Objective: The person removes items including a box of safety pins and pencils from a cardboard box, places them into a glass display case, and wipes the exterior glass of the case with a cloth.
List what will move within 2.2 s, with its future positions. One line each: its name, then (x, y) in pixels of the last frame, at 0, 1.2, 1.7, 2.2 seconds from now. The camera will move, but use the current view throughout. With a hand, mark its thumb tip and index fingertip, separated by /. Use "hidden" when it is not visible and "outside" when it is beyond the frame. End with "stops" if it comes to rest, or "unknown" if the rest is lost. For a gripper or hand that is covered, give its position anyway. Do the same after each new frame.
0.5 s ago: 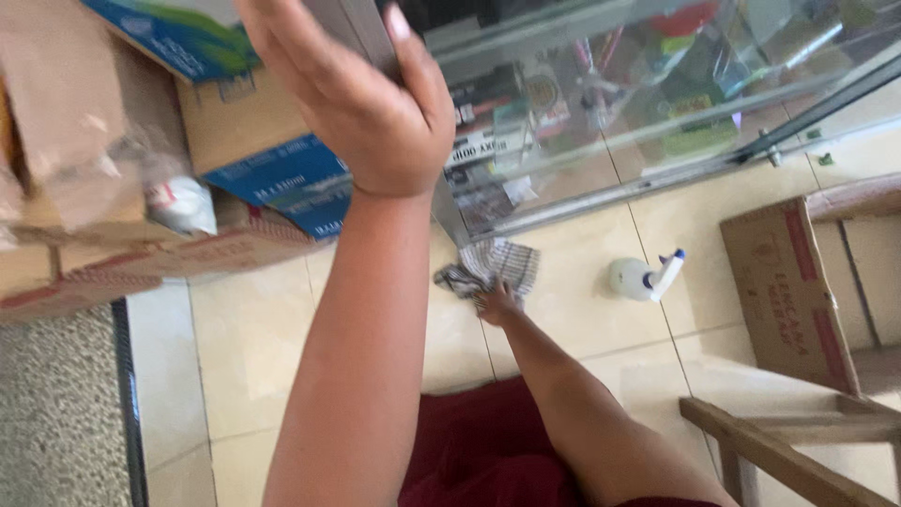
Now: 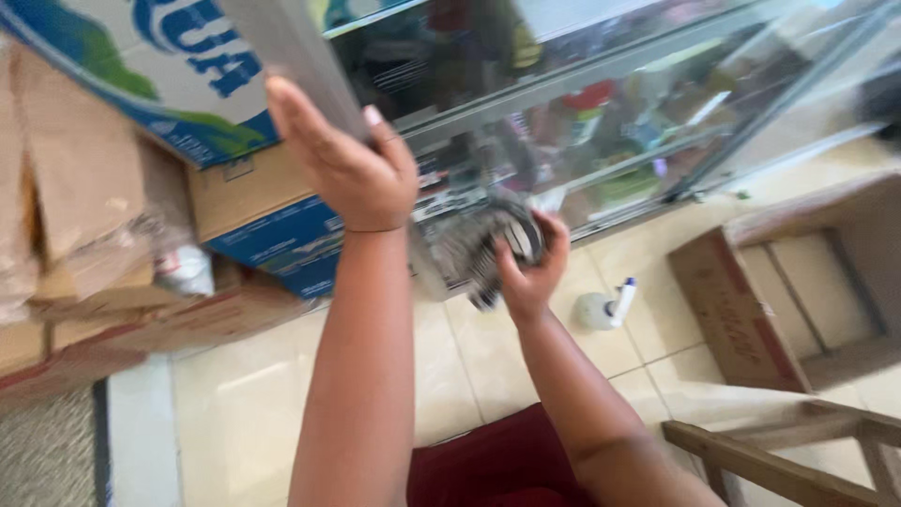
checkered cloth: (483, 248) (664, 151) (536, 191) (570, 126)
right hand: (498, 243)/(527, 221) (728, 110)/(767, 106) (545, 185)/(598, 148) (523, 133)/(575, 100)

